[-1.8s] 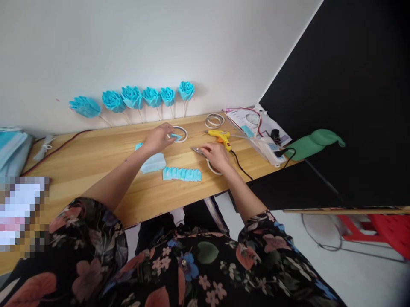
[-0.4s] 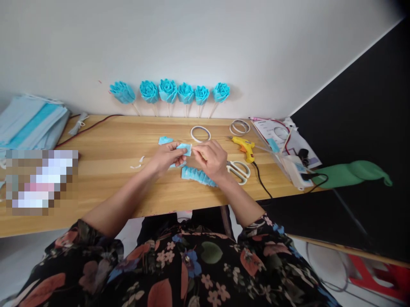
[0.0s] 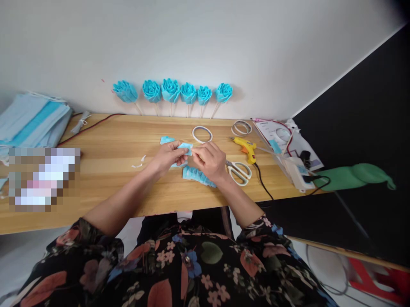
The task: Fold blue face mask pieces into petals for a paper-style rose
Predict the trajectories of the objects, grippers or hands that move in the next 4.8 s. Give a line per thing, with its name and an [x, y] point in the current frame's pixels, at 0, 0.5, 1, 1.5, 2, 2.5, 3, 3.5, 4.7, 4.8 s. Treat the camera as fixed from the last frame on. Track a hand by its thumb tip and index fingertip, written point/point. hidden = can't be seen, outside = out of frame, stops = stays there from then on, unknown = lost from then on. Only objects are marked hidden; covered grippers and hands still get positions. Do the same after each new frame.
folded blue mask petal: [186, 149] [186, 149] [187, 148] [187, 150] [186, 147] [191, 148] [197, 154] [192, 149] [196, 154] [197, 157]
left hand: [189, 150]/[183, 153] [189, 150]/[185, 153] [191, 150]/[187, 152] [189, 149]/[184, 153] [192, 149]/[185, 153] [191, 152]/[185, 156] [199, 160]/[190, 162] [196, 155]/[188, 157] [197, 157]/[191, 164] [197, 159]/[192, 166]
right hand: [195, 152]/[191, 154] [194, 152]/[190, 155] [195, 152]/[190, 155] [195, 150]/[190, 147] [190, 147]/[187, 135] [197, 147]/[191, 140] [197, 157]/[196, 146] [232, 158]/[229, 156] [224, 150]/[222, 152] [222, 152]/[220, 154]

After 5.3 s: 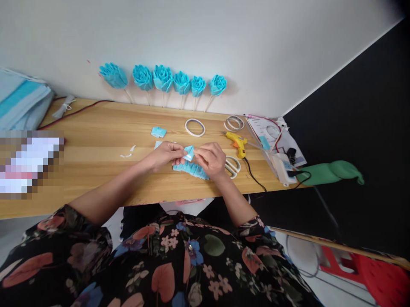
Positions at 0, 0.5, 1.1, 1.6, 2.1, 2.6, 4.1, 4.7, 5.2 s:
folded blue mask petal: [189, 153] [188, 153] [186, 146] [186, 144] [182, 142] [178, 137] [183, 141] [182, 140] [181, 136]
left hand: [191, 155]/[184, 161] [190, 154]/[184, 160] [187, 148]/[182, 154] [188, 148]/[181, 152] [184, 145]/[176, 148] [182, 139]/[173, 144] [184, 147]/[175, 150] [183, 144]/[175, 147] [180, 139]/[175, 144]
right hand: [196, 153]/[191, 153] [195, 154]/[189, 153] [201, 145]/[194, 136] [186, 147]/[185, 134] [183, 140]/[180, 130] [183, 138]/[179, 128] [182, 139]/[178, 127] [189, 131]/[182, 125] [183, 140]/[179, 128]

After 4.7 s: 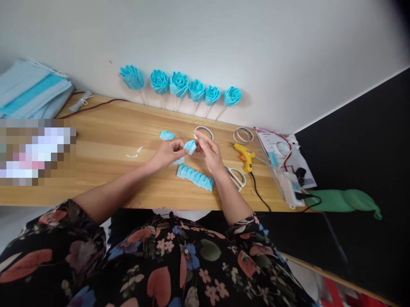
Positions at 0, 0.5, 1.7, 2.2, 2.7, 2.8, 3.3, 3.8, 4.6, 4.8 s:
folded blue mask petal: [190, 147] [190, 143] [192, 137] [200, 134] [195, 137] [193, 138] [188, 138] [186, 143] [188, 144] [191, 147]
right hand: [199, 139]/[192, 132] [191, 147]/[188, 134] [195, 142]/[194, 130] [201, 139]/[203, 129] [196, 141]/[198, 132] [194, 141]/[196, 132] [190, 143]/[189, 132] [189, 145]/[186, 134] [194, 141]/[190, 132] [188, 146]/[187, 133]

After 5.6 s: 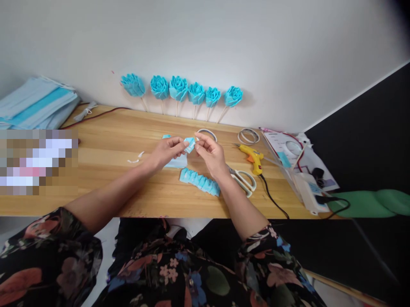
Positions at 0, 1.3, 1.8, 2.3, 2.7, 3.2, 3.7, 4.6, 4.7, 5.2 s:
folded blue mask petal: [190, 144] [187, 142] [188, 145] [193, 142] [192, 141] [192, 143] [192, 144] [196, 137] [195, 137] [192, 139]
small white tape backing strip: hidden hidden hidden hidden hidden hidden hidden [172, 129] [161, 129] [137, 152]
left hand: [190, 145]/[183, 152] [189, 146]/[180, 150] [189, 150]/[181, 153] [188, 144]/[185, 146] [189, 148]/[190, 151] [188, 147]/[190, 149] [186, 147]/[187, 152] [168, 129]/[169, 134] [156, 129]/[156, 134] [132, 148]/[132, 153]
right hand: [195, 145]/[194, 134] [195, 145]/[191, 143] [193, 144]/[193, 148] [195, 145]/[195, 148] [195, 145]/[196, 149] [192, 149]/[192, 152] [193, 150]/[192, 154] [199, 141]/[200, 146] [199, 141]/[200, 145] [195, 143]/[198, 148]

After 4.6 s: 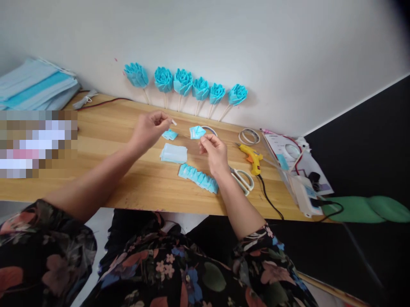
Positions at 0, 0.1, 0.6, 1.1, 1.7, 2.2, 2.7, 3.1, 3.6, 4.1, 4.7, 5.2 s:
folded blue mask petal: [197, 132] [197, 132] [193, 134] [192, 137] [194, 137] [197, 137] [197, 139] [195, 137] [197, 134] [195, 136] [192, 137] [191, 141]
small white tape backing strip: [174, 122] [162, 121] [136, 144] hidden hidden hidden hidden hidden hidden hidden hidden hidden
small white tape backing strip: hidden hidden hidden hidden hidden hidden hidden hidden [135, 134] [136, 145] hidden hidden
left hand: [170, 122]/[171, 127] [158, 122]/[157, 126] [132, 139]/[131, 144] [189, 134]/[187, 137] [187, 134]/[185, 138] [190, 141]/[191, 142] [188, 141]/[188, 146] [185, 138]/[186, 143] [131, 134]/[133, 136] [131, 144]/[132, 146] [172, 136]/[174, 137] [187, 144]/[184, 145]
right hand: [200, 136]/[201, 141] [200, 136]/[201, 141] [197, 138]/[198, 143] [196, 140]/[196, 145] [193, 142]/[196, 149] [193, 143]/[201, 151] [192, 145]/[199, 151] [193, 144]/[199, 150] [195, 141]/[199, 147] [194, 142]/[198, 148] [191, 144]/[193, 149] [200, 135]/[196, 139]

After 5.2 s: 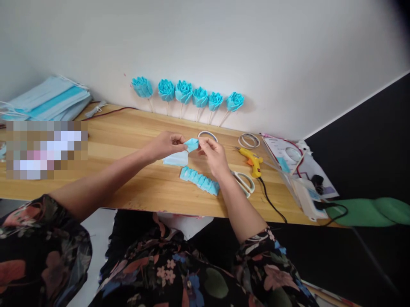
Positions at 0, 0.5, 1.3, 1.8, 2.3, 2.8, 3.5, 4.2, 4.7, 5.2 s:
folded blue mask petal: [192, 145] [198, 142] [193, 151] [192, 150] [193, 149] [193, 149] [194, 151] [201, 144] stops
short strip of joined blue petals: [171, 140] [171, 140] [184, 140] [184, 144] [184, 142] [185, 141] [188, 141] [193, 137] stops
left hand: [188, 148]/[186, 149] [170, 133]/[165, 137] [182, 133]/[178, 133] [186, 139]/[180, 136] [192, 132]/[186, 135] [192, 146]/[200, 132] [197, 147]/[201, 126] [196, 148]/[192, 150] stops
right hand: [200, 139]/[196, 143] [206, 138]/[205, 140] [197, 143]/[198, 145] [196, 143]/[197, 145] [198, 142]/[197, 144] [197, 143]/[197, 145] [195, 144]/[199, 138] [199, 141]/[201, 133] stops

